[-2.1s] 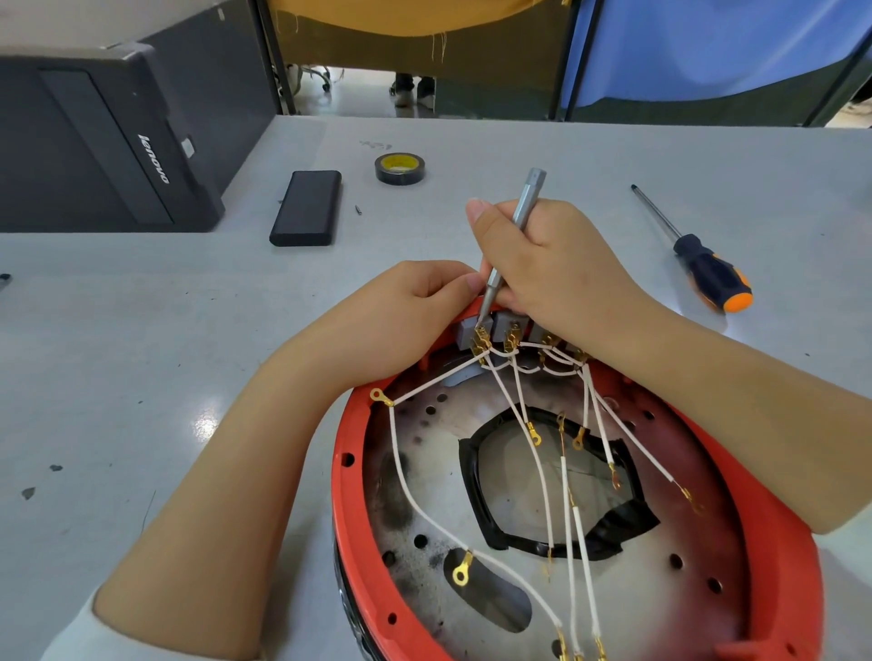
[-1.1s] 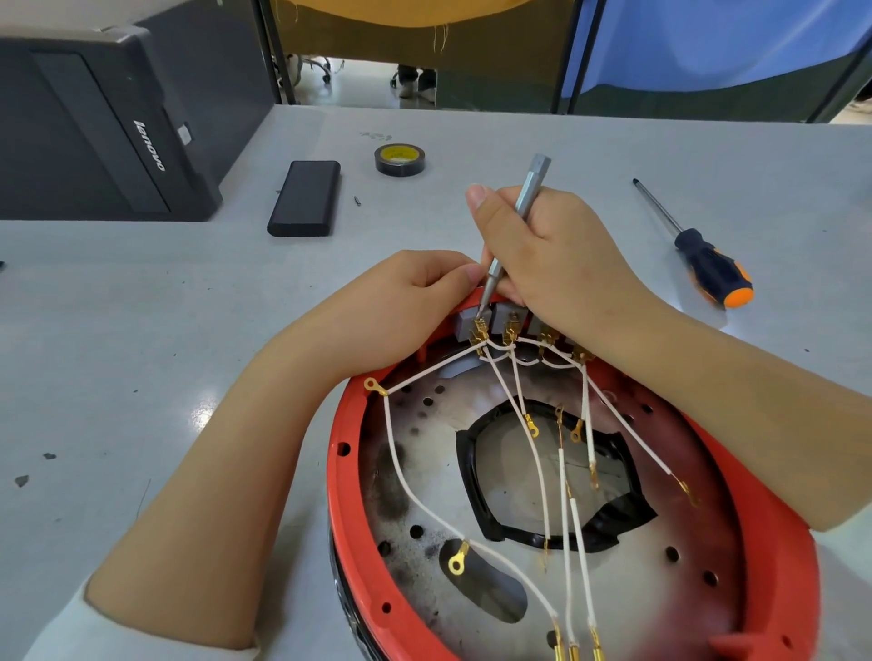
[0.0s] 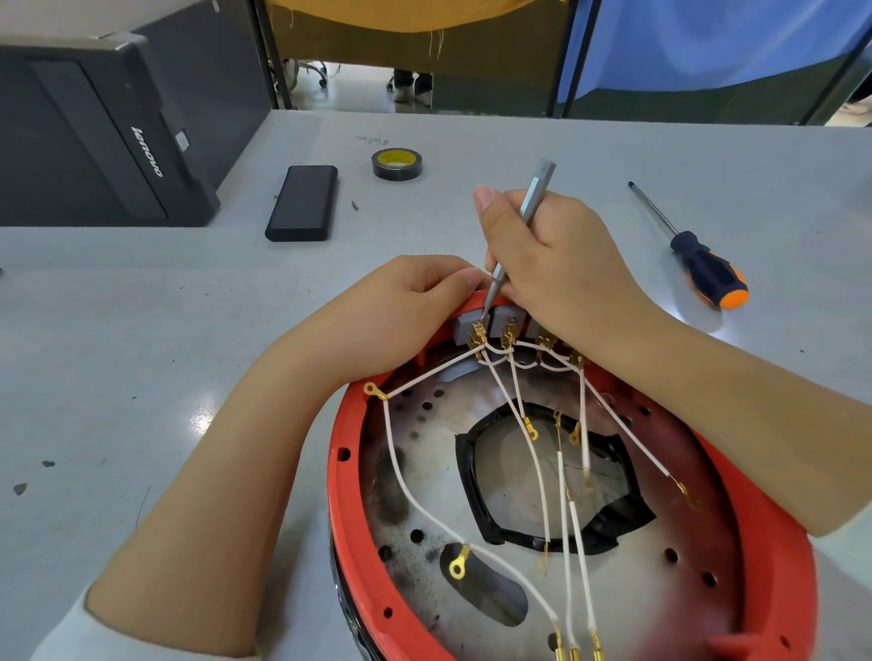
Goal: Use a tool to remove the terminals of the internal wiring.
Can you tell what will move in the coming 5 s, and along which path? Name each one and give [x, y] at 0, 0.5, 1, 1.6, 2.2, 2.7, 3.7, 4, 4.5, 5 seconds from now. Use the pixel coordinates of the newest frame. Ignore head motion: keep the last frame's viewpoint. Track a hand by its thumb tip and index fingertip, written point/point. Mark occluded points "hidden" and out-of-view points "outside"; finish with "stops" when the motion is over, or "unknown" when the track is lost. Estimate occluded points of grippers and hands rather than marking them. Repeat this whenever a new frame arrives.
slim silver precision screwdriver: [515, 238] [510, 238] [529, 222] [507, 235] [508, 233] [499, 237] [504, 233] [495, 233] stops
left hand: [482, 262]/[503, 300] [484, 266]/[500, 304] [481, 262]/[504, 297] [480, 262]/[502, 300] [479, 261]/[502, 295] [481, 261]/[504, 295] [480, 260]/[500, 294] [476, 261]/[481, 297] stops
right hand: [479, 184]/[490, 255] [473, 187]/[488, 262] [493, 150]/[502, 248] [474, 176]/[489, 251] [477, 171]/[490, 245] [466, 179]/[484, 249] [474, 171]/[489, 240] [459, 178]/[477, 245] stops

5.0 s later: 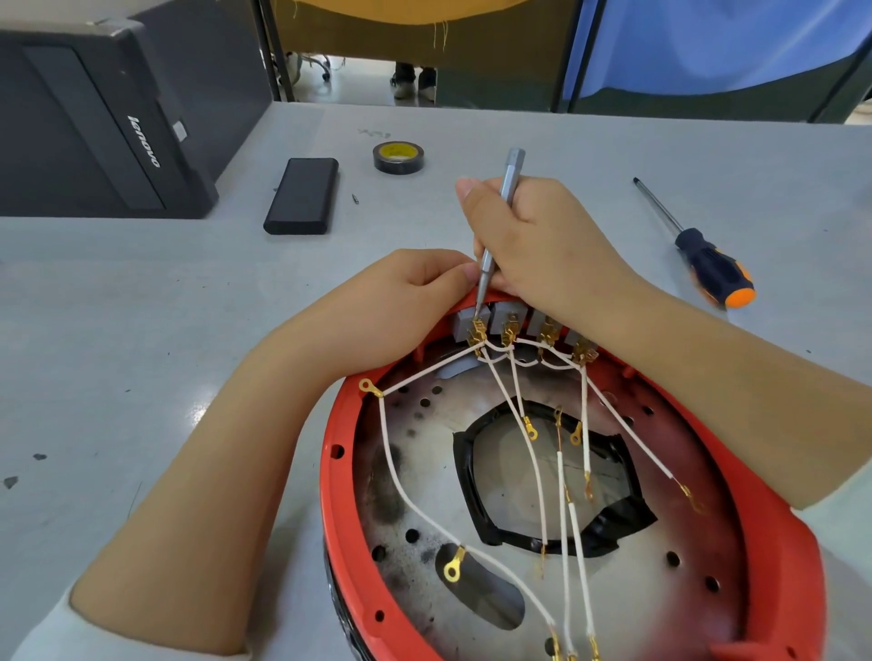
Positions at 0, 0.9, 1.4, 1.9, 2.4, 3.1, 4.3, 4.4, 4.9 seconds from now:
right hand: [459, 174]/[478, 244] [462, 169]/[477, 250] [465, 162]/[477, 249] [455, 170]/[470, 253] [458, 169]/[472, 251] [475, 160]/[487, 245] [465, 168]/[478, 250] stops

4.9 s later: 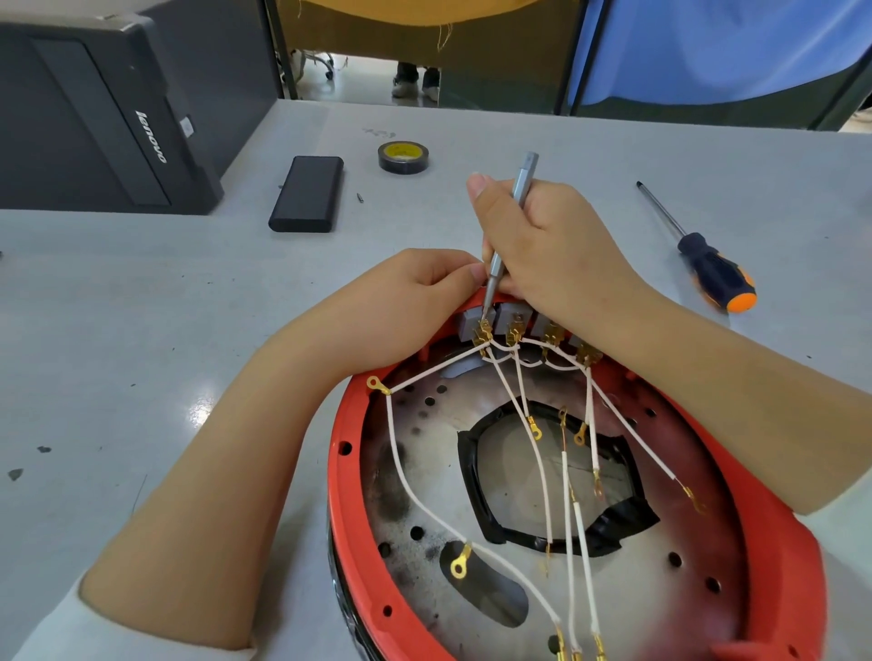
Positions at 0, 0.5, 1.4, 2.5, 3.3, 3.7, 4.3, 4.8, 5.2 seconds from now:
slim silver precision screwdriver: [507, 236] [506, 235] [507, 234] [518, 232] [490, 259] [510, 235] [499, 234] [499, 239] [512, 236]
right hand: [472, 170]/[486, 250] [466, 175]/[480, 256] [473, 172]/[486, 254] [485, 167]/[496, 248] [450, 191]/[470, 272] [474, 176]/[489, 251] [465, 174]/[477, 250] [461, 183]/[472, 259] [476, 174]/[492, 260]

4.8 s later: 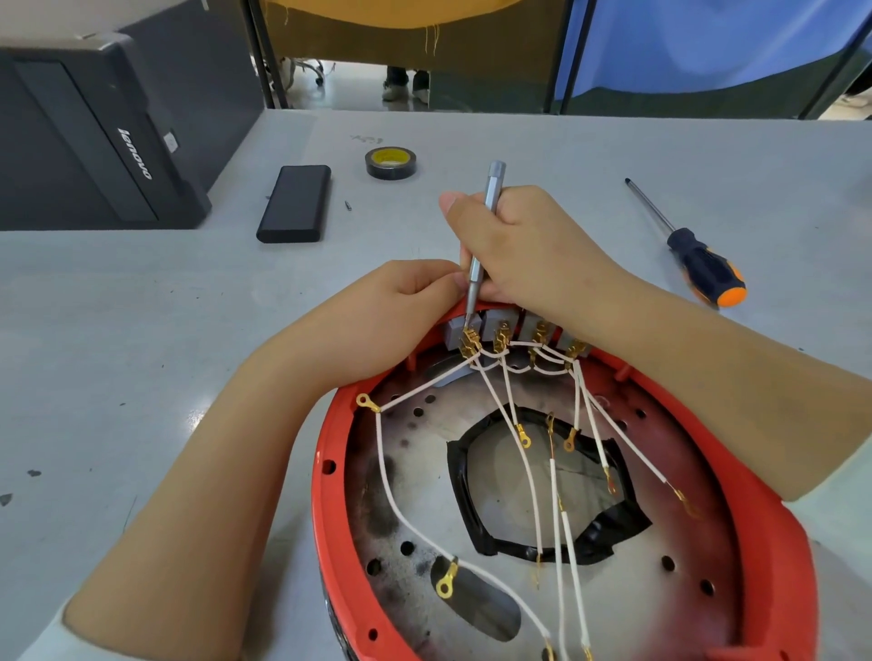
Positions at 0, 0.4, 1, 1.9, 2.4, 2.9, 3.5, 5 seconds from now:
slim silver precision screwdriver: [482, 244] [494, 240] [510, 224] [569, 263] [598, 270] [617, 274] [598, 268] [628, 246]
round red cooker base with white wiring: [560, 504] [560, 504] [559, 502] [541, 481] [543, 487] [541, 483] [555, 454] [544, 454]
left hand: [469, 268]/[480, 309] [470, 266]/[490, 305] [472, 263]/[499, 298] [467, 266]/[483, 264] [519, 357]/[472, 405] [518, 387]/[496, 420] [504, 323]/[466, 366] [512, 288]/[497, 281]
right hand: [442, 189]/[455, 265] [456, 180]/[474, 266] [474, 159]/[488, 241] [508, 312]/[549, 301] [524, 310]/[577, 299] [543, 304]/[588, 293] [542, 291]/[580, 286] [578, 199]/[637, 241]

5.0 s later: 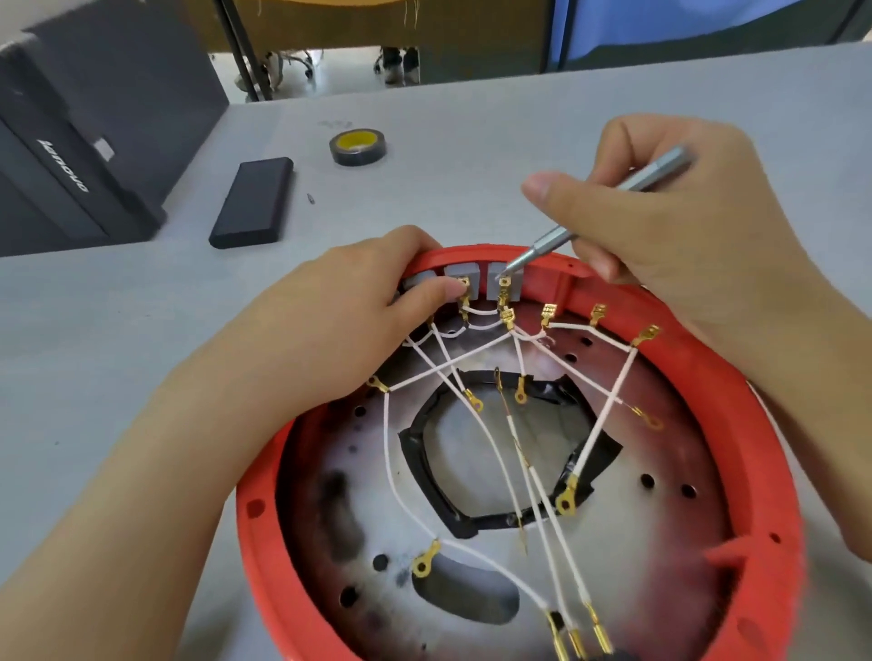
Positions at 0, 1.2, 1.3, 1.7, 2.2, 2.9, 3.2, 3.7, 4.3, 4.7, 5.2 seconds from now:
slim silver precision screwdriver: [595, 211] [562, 247] [557, 269] [579, 257] [565, 263] [553, 263] [553, 261] [553, 257] stops
round red cooker base with white wiring: [518, 470] [506, 473] [506, 476] [505, 473] [485, 429] [495, 432] stops
left hand: [465, 277]/[456, 268] [466, 264]/[489, 275] [470, 273]/[493, 273] [463, 301]/[477, 237] [425, 266]/[438, 236] [420, 261]/[432, 229] [419, 260]/[434, 230] [422, 260]/[443, 224] [424, 255]/[442, 216] stops
right hand: [529, 159]/[605, 205] [524, 259]/[522, 260] [521, 278]/[528, 280] [536, 261]/[558, 264] [514, 264]/[542, 273] [502, 262]/[519, 267] [499, 259]/[520, 266] [494, 259]/[513, 264] [494, 252]/[513, 257] [502, 254]/[519, 258] [485, 247]/[507, 254]

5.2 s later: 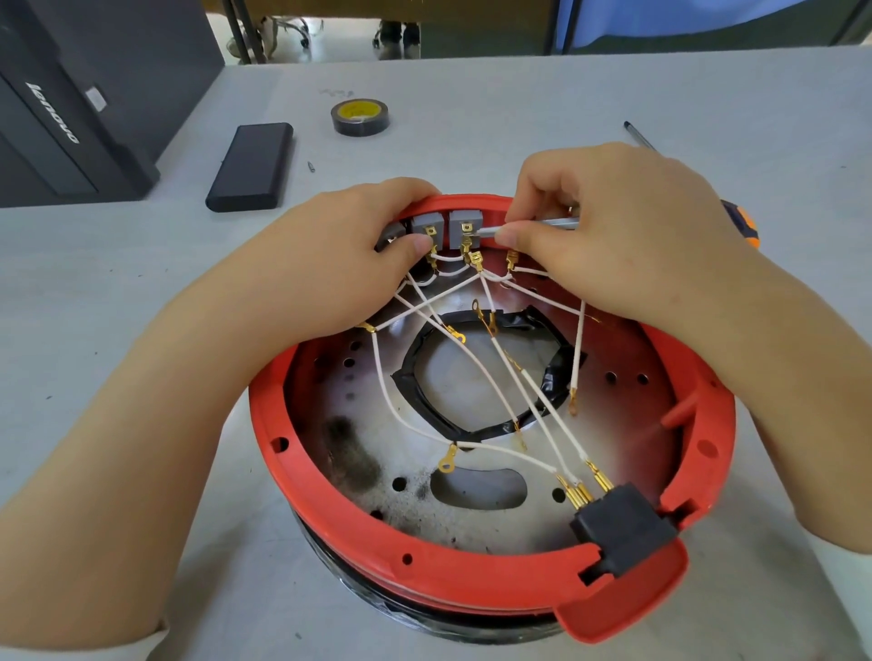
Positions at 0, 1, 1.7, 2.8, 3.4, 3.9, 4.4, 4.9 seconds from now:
slim silver precision screwdriver: [556, 225] [547, 231] [556, 193] [553, 193] [536, 176] [530, 160] [534, 150] [519, 155]
right hand: [492, 217]/[514, 225] [492, 224]/[511, 232] [518, 195]/[510, 187] [519, 183]/[519, 205] [500, 174]/[500, 185] [498, 149]/[497, 182] [505, 120]/[501, 160] [489, 136]/[492, 174]

